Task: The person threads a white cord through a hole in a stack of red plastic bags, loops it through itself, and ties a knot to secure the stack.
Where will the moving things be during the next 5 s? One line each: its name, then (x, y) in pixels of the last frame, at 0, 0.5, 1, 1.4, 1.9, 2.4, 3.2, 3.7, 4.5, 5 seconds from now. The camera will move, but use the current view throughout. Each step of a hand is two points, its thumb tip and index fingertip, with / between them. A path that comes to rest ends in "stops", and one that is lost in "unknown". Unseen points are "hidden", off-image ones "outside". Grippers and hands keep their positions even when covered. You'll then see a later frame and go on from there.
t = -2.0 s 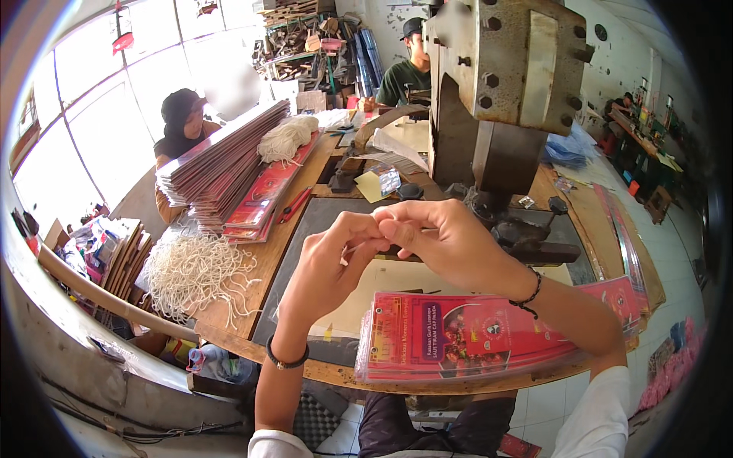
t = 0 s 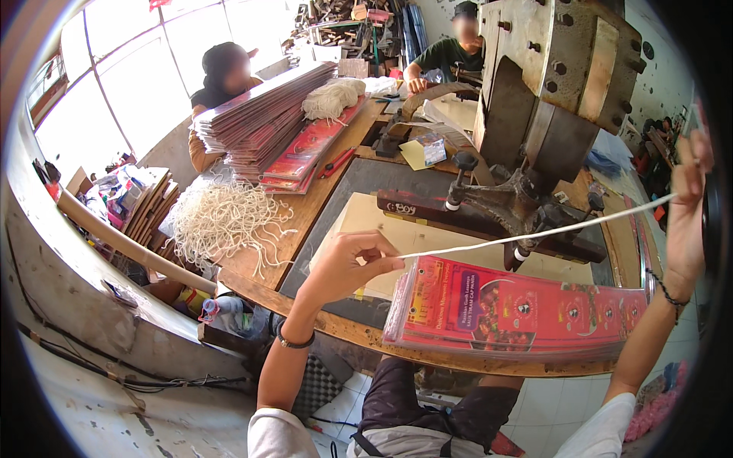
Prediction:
white cord: (533, 235) (495, 236) (579, 302) (582, 292) (572, 289) (576, 295) stops
red printed plastic bag: (515, 307) (515, 307) (515, 307) (505, 308) (502, 317) stops
left hand: (399, 263)/(399, 249) (401, 312)/(426, 252) (415, 301)/(435, 264) (425, 283)/(434, 266) (420, 301)/(436, 269) (416, 298)/(433, 258) (429, 266)/(430, 257) (428, 259)/(429, 251) (429, 253)/(433, 236) (429, 261)/(431, 250)

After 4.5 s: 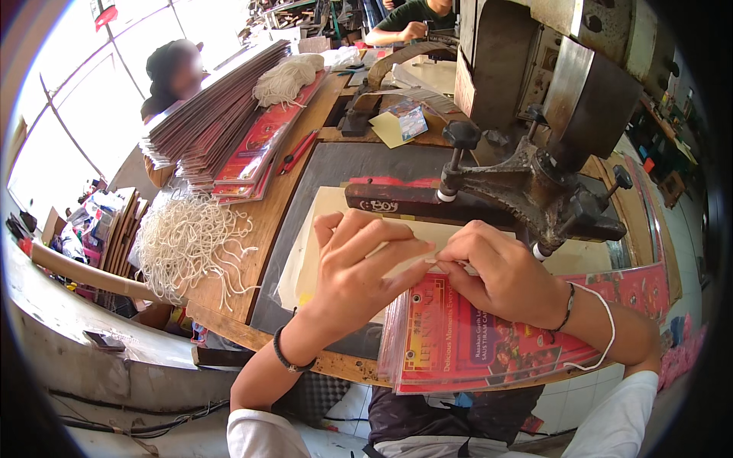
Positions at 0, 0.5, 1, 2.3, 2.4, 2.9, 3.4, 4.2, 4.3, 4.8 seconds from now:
white cord: (612, 324) (610, 320) (613, 321) (604, 322) (605, 323) (612, 325) (613, 322) (619, 328) (622, 329) (363, 241)
left hand: (421, 265)/(423, 246) (421, 276)/(422, 261) (415, 275)/(417, 259) (401, 307)/(408, 254) (390, 319)/(407, 267) (421, 314)/(418, 288) (421, 315)/(421, 295) (413, 316)/(420, 304) (411, 311)/(415, 303) (280, 167)/(285, 172)
right hand: (447, 267)/(450, 258) (444, 273)/(450, 260) (441, 263)/(449, 250) (443, 265)/(446, 253) (446, 257)/(448, 245) (445, 277)/(444, 262) (450, 294)/(439, 277) (456, 307)/(437, 289) (453, 311)/(437, 294) (451, 289)/(437, 274)

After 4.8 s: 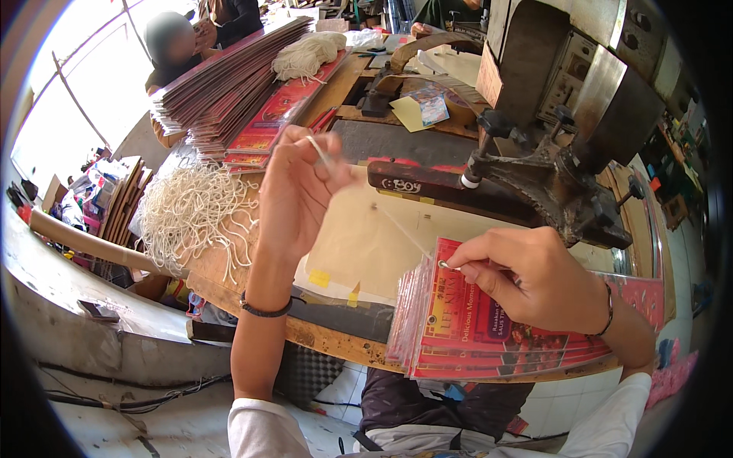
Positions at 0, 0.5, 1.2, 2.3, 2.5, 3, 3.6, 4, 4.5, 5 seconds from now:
white cord: (389, 218) (500, 251) (528, 238) (462, 259) (464, 260) (443, 263) (445, 262) (457, 244) (447, 261) (450, 259)
red printed plastic bag: (529, 321) (532, 313) (540, 309) (530, 320) stops
left hand: (306, 136)/(312, 142) (418, 309)/(436, 239) (430, 290)/(435, 267) (414, 341)/(431, 274) (435, 310)/(434, 278) (427, 271)/(426, 256) (412, 260)/(430, 245) (416, 244)/(426, 241) (420, 248)/(428, 240) (421, 247)/(431, 232)
right hand: (472, 275)/(461, 258) (511, 235)/(478, 212) (628, 121)/(573, 109) (457, 303)/(455, 281) (459, 301)/(458, 282) (461, 272)/(458, 256) (456, 257)/(457, 246) (454, 260)/(454, 238) (458, 251)/(459, 239) (459, 240)/(459, 230)

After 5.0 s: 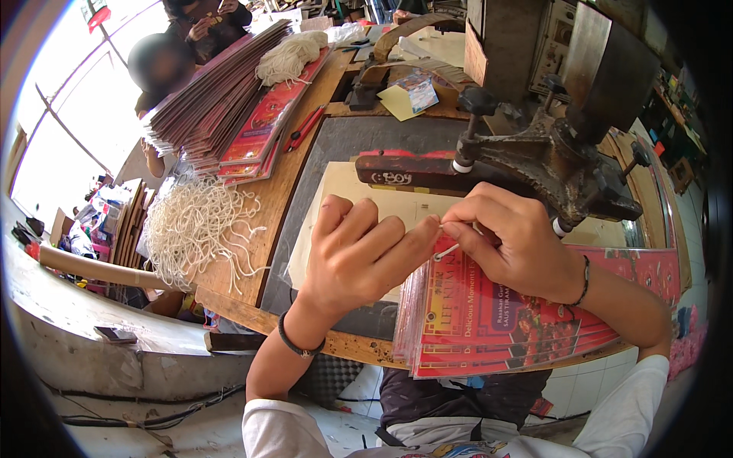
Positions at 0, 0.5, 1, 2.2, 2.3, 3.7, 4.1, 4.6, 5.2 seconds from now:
left hand: (417, 240)/(424, 224) (421, 235)/(425, 220) (420, 222)/(424, 214) (431, 232)/(432, 200) (428, 236)/(433, 206) (425, 237)/(427, 220) (418, 234)/(419, 228) (423, 230)/(422, 223) (427, 227)/(412, 227)

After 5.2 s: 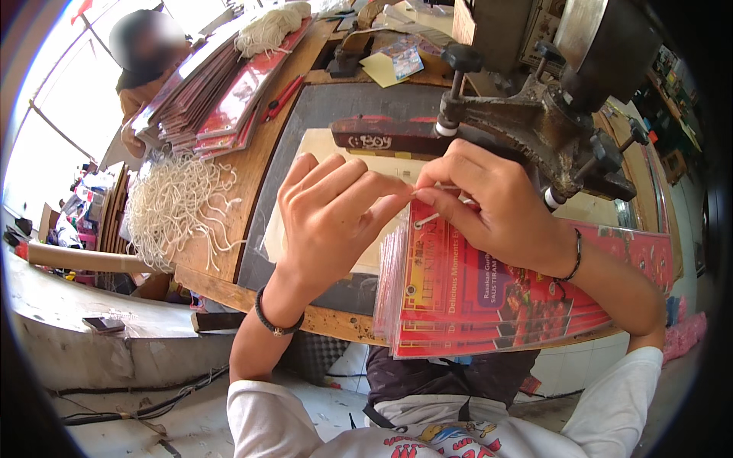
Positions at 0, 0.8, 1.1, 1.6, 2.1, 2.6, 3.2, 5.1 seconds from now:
white cord: (429, 218) (421, 218) (434, 220) (430, 186) (434, 184) (431, 197) (440, 193) (437, 193)
red printed plastic bag: (527, 284) (522, 284) (525, 280) (526, 268) (525, 271) (519, 263) (522, 262) (532, 260)
left hand: (407, 194)/(391, 194) (395, 280)/(435, 208) (411, 277)/(442, 203) (412, 266)/(440, 204) (393, 310)/(429, 234) (389, 301)/(400, 267) (397, 299)/(406, 263) (409, 289)/(429, 255)
right hand: (427, 197)/(432, 183) (439, 216)/(440, 206) (447, 215)/(447, 202) (444, 189)/(445, 168) (446, 212)/(447, 200) (439, 276)/(431, 268) (453, 291)/(438, 274) (456, 322)/(426, 277)

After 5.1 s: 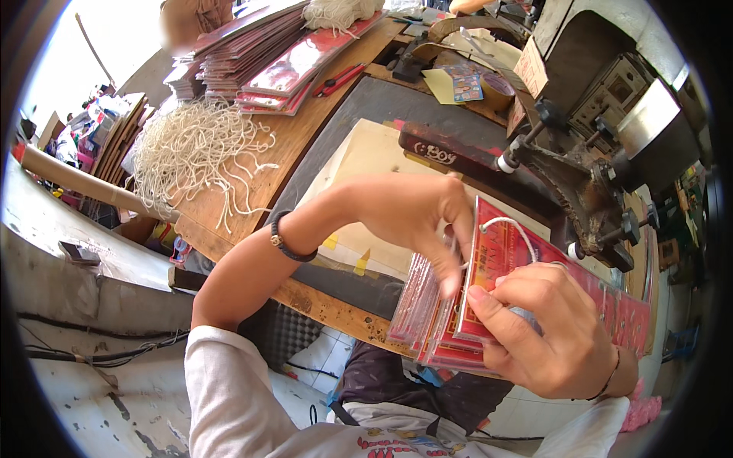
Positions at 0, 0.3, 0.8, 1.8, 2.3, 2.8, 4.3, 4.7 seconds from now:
white cord: (508, 222) (527, 221) (529, 222) (522, 225) (526, 223) (506, 227) (416, 229) (449, 294)
red printed plastic bag: (555, 300) (578, 295) (574, 288) (572, 294) (576, 293) (573, 301) (554, 301) (557, 301)
left hand: (452, 301)/(470, 274) (455, 298)/(455, 280) (456, 296)/(468, 292) (446, 305)/(444, 306) (455, 304)/(454, 309) (442, 298)/(423, 287) (409, 267)/(447, 215) (416, 310)/(418, 291)
right hand: (490, 339)/(484, 293) (501, 336)/(497, 289) (494, 342)/(493, 296) (497, 333)/(490, 295) (496, 329)/(500, 293) (471, 346)/(497, 291) (455, 342)/(451, 286) (455, 345)/(454, 289)

